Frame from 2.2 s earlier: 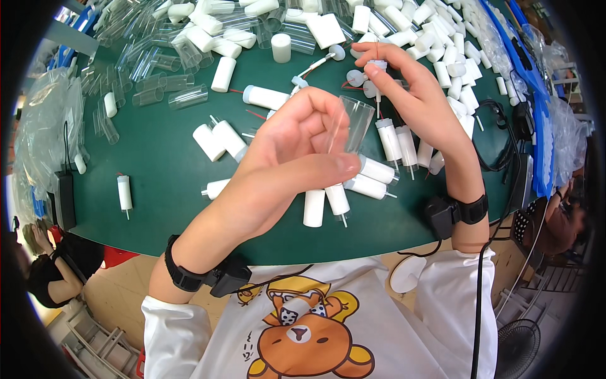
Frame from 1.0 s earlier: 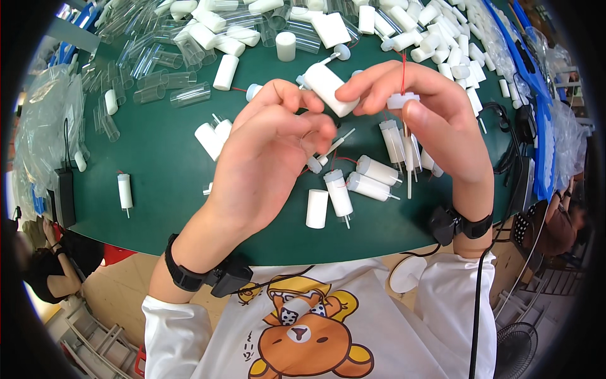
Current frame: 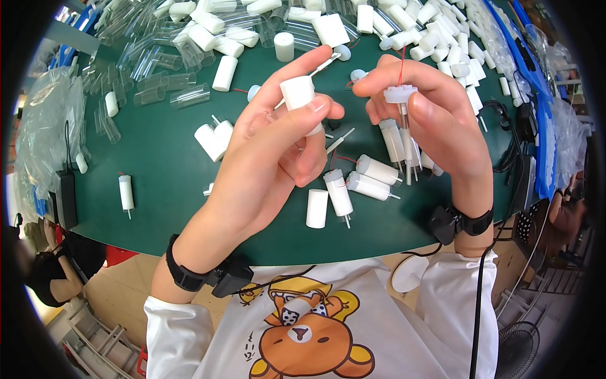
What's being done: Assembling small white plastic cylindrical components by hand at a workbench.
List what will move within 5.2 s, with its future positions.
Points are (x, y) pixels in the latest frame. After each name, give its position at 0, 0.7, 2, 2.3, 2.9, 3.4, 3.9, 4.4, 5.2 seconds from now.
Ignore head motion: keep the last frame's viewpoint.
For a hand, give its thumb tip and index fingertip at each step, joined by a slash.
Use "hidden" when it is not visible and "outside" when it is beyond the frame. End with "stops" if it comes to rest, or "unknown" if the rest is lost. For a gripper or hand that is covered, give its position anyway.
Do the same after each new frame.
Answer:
clear plastic tube: (295, 154) (304, 148) (292, 145) (297, 149) (306, 159) (305, 142) (300, 140) (298, 142) (333, 139)
capped stem with red wires: (401, 102) (387, 98) (374, 114) (370, 108) (355, 104) (352, 110) (359, 101) (367, 101) (409, 74)
white foam cylinder: (301, 100) (319, 101) (336, 116) (342, 119) (353, 133) (352, 142) (354, 129) (354, 127) (388, 97)
left hand: (316, 98)/(317, 62) (310, 95)/(337, 73) (333, 113)/(346, 98) (338, 113)/(354, 103) (337, 114)/(368, 115) (341, 133)/(368, 117) (358, 131)/(367, 114) (359, 134)/(364, 113) (362, 146)/(357, 115)
right hand: (414, 103)/(363, 95) (411, 91)/(362, 78) (388, 118)/(355, 91) (383, 114)/(353, 86) (366, 112)/(346, 88) (376, 103)/(347, 87) (376, 99)/(356, 79) (374, 113)/(339, 93) (385, 105)/(376, 51)

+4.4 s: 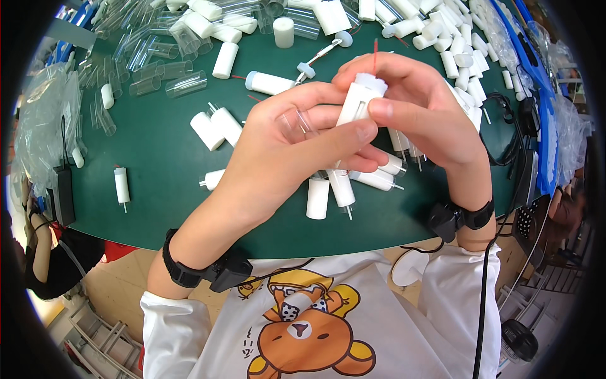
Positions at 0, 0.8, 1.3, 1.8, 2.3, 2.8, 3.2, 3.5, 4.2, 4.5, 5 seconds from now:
clear plastic tube: (297, 127) (334, 123) (340, 153) (343, 153) (345, 152) (353, 153) (342, 154) (340, 153) (333, 154) (332, 155) (330, 159)
capped stem with red wires: (369, 84) (414, 57) (398, 96) (383, 116) (375, 78) (361, 69) (355, 78) (354, 84) (342, 102) (342, 103) (338, 112)
white foam cylinder: (356, 112) (391, 81) (376, 122) (367, 145) (359, 112) (357, 106) (348, 115) (346, 118) (337, 138) (336, 141) (333, 149)
left hand: (361, 118)/(366, 98) (364, 130)/(359, 99) (384, 158)/(388, 141) (383, 181)/(395, 180) (360, 134)/(383, 146) (342, 88)/(383, 107) (326, 85)/(373, 132) (331, 94)/(372, 120) (323, 99)/(373, 119) (330, 103)/(374, 122) (332, 110)/(371, 136)
right hand: (377, 96)/(340, 77) (389, 89)/(379, 35) (370, 152)/(371, 85) (362, 174)/(357, 112) (378, 98)/(347, 65) (390, 82)/(368, 54) (375, 98)/(367, 67) (371, 107)/(369, 78) (366, 118)/(358, 95) (367, 114)/(356, 93) (366, 117)/(353, 105)

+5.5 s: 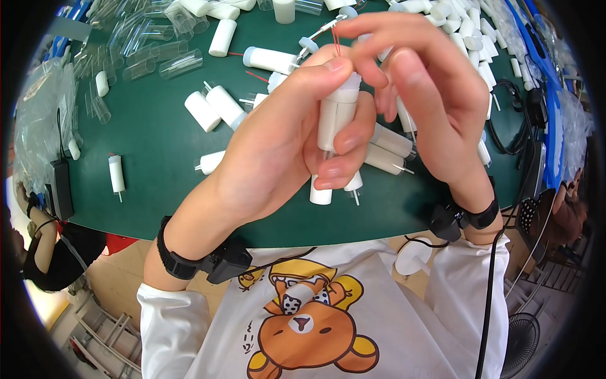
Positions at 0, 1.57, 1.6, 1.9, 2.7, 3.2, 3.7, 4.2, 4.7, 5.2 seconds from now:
clear plastic tube: (332, 133) hidden hidden (338, 150) (440, 37) (438, 40) stops
capped stem with red wires: (345, 83) (354, 144) (354, 142) (350, 118) (431, 7) (429, 17) (426, 27) stops
white foam cylinder: (335, 120) (335, 169) (334, 167) (336, 148) (437, 31) (437, 36) stops
clear plastic tube: hidden hidden hidden hidden hidden hidden outside outside outside (361, 3)
capped stem with red wires: (336, 21) (336, 21) (336, 21) (336, 21) (336, 21) (336, 21) (332, 2) outside outside outside
left hand: (335, 51)/(378, 88) (413, 187)/(387, 139) (409, 181)/(387, 137) (405, 154)/(383, 92) (335, 74)/(359, 99) (316, 56)/(354, 93) (327, 60)/(361, 101) (339, 77)/(367, 112) (318, 53)/(354, 89) (346, 69)/(352, 61)
right hand: (408, 51)/(365, 46) (340, 161)/(301, 140) (352, 158)/(310, 142) (348, 136)/(310, 116) (432, 1)/(427, 19) (382, 52)/(392, 19) (357, 64)/(354, 25) (411, 19)/outside (364, 3)/outside (396, 37)/outside

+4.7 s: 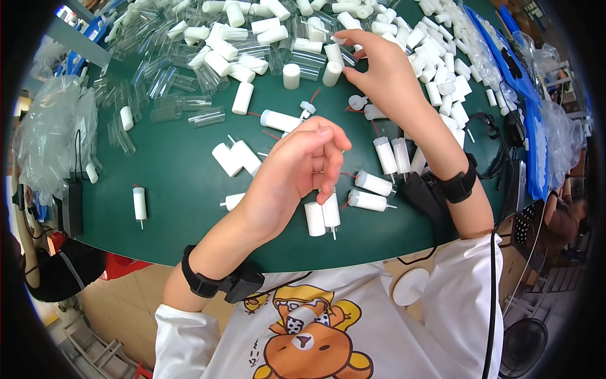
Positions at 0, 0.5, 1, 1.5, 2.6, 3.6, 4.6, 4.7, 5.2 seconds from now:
clear plastic tube: (347, 56) (350, 84) (314, 141) (320, 151) (320, 164) (315, 166) hidden hidden hidden
capped stem with red wires: (384, 52) (363, 42) (403, 62) (380, 69) (375, 172) (423, 145) (352, 182) (352, 179) (355, 171)
white foam cylinder: hidden hidden hidden hidden (331, 123) (328, 132) (361, 151) (360, 148) (378, 178)
left hand: (320, 126)/(345, 148) (339, 136)/(344, 125) (314, 119)/(334, 121) (305, 123)/(343, 135) (316, 114)/(334, 115) (318, 116)/(337, 107) (356, 154)/(360, 142) (357, 146)/(358, 137) (368, 163)/(371, 151)
right hand: (354, 67)/(345, 39) (375, 106)/(370, 47) (391, 120)/(404, 72) (372, 84)/(368, 87) (364, 191)/(365, 159) (397, 136)/(378, 115) (372, 179)/(357, 152) (374, 172)/(360, 148) (369, 164)/(364, 144)

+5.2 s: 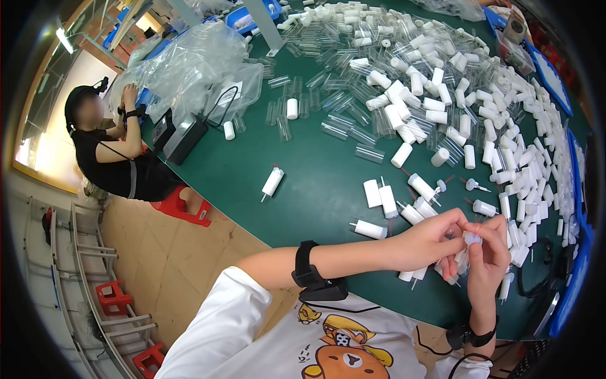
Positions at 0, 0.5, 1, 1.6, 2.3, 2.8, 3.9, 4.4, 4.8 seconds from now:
clear plastic tube: hidden hidden hidden hidden (432, 236) (434, 234) (444, 211) (449, 220) (444, 228)
capped stem with red wires: (472, 238) (475, 236) (473, 234) (468, 230) (470, 224) (489, 221) (496, 233) (497, 246) (491, 240)
white foam cylinder: (463, 256) (468, 256) (463, 258) (460, 251) (455, 227) (472, 225) (482, 224) (482, 236) (473, 236)
left hand: (463, 242)/(467, 236) (467, 241)/(470, 243) (467, 251)/(473, 238) (461, 246)/(470, 238) (455, 231)/(457, 217) (456, 218)/(460, 212) (455, 227)/(461, 204) (454, 237)/(464, 214) (453, 243)/(461, 223)
right hand: (465, 243)/(467, 228) (473, 235)/(472, 226) (469, 237)/(470, 226) (470, 232)/(468, 224) (474, 228)/(472, 216) (479, 232)/(483, 211) (475, 236)/(489, 216) (475, 246)/(490, 229) (471, 249)/(482, 226)

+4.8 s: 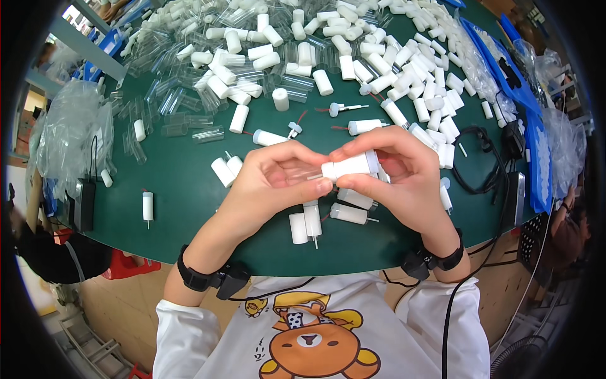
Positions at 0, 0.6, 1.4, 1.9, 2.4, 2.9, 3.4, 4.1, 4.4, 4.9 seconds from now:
clear plastic tube: (305, 174) (312, 193) (316, 193) (310, 206) (300, 216) (315, 186) (350, 160) (330, 146) stops
capped stem with red wires: (371, 162) (332, 145) (330, 156) (325, 182) (313, 191) (323, 158) (356, 132) (325, 131) stops
white foam cylinder: (345, 168) (322, 167) (322, 178) (314, 200) (301, 213) (318, 178) (352, 152) (329, 144) stops
capped stem with red wires: (327, 165) (327, 165) (327, 165) (327, 165) (327, 165) (327, 165) (327, 165) (309, 177) (311, 179) (424, 93)
left hand: (322, 186)/(327, 158) (311, 163)/(332, 196) (317, 159)/(347, 173) (319, 170)/(341, 186) (305, 201)/(333, 193) (263, 166)/(317, 121) (198, 120)/(236, 102) (203, 114)/(229, 111) (206, 113)/(231, 112) (217, 117)/(241, 119)
right hand: (348, 184)/(347, 152) (345, 171)/(354, 112) (335, 170)/(337, 152) (323, 201)/(330, 180) (318, 213)/(324, 188) (326, 182)/(333, 153) (364, 141)/(366, 129) (316, 224)/(306, 199) (320, 217)/(310, 199) (427, 89)/(423, 78)

